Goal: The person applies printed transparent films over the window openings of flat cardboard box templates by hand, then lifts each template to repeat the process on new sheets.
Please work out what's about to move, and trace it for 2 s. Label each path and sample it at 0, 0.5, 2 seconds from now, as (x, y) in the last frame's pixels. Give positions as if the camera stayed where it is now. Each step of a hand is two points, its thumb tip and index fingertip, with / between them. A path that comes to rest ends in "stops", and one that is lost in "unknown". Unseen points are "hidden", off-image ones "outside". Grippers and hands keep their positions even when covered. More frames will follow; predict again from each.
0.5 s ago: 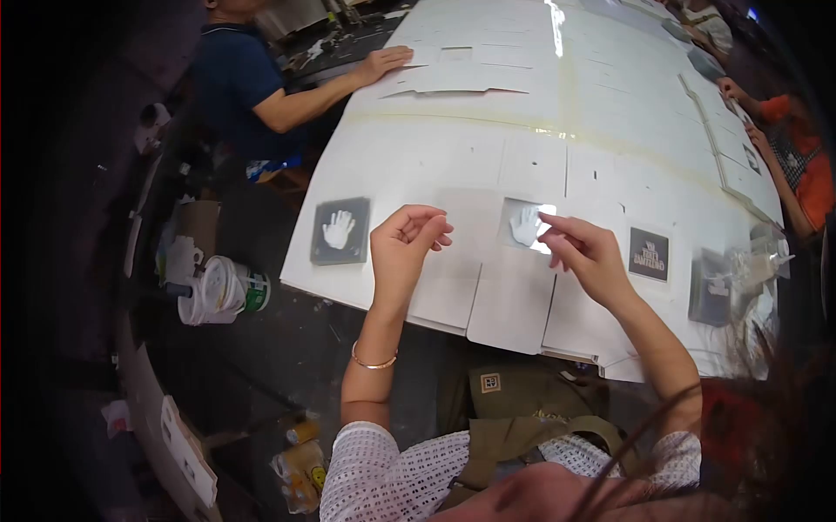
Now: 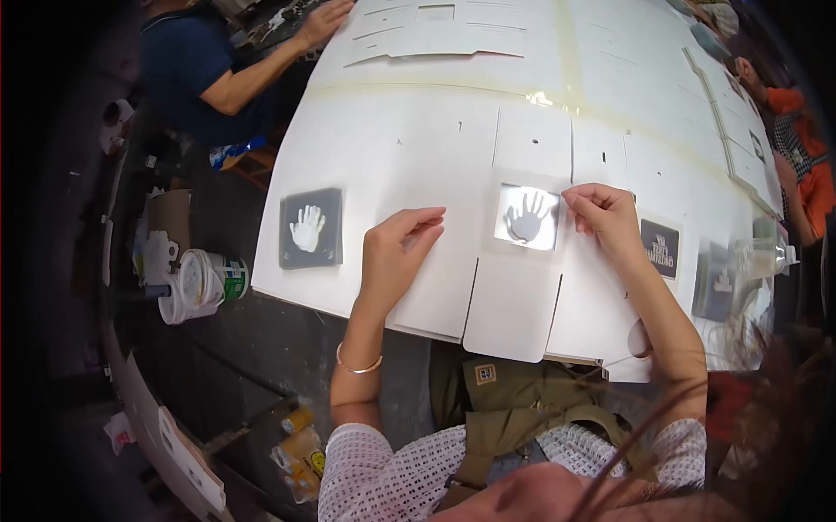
transparent film with white handprint: (526, 217) (527, 213) (547, 215)
left hand: (437, 228)/(441, 210) (459, 253)/(466, 239) (429, 62)/(439, 66)
right hand: (571, 198)/(566, 200) (572, 196)/(567, 199) (673, 254)/(675, 238)

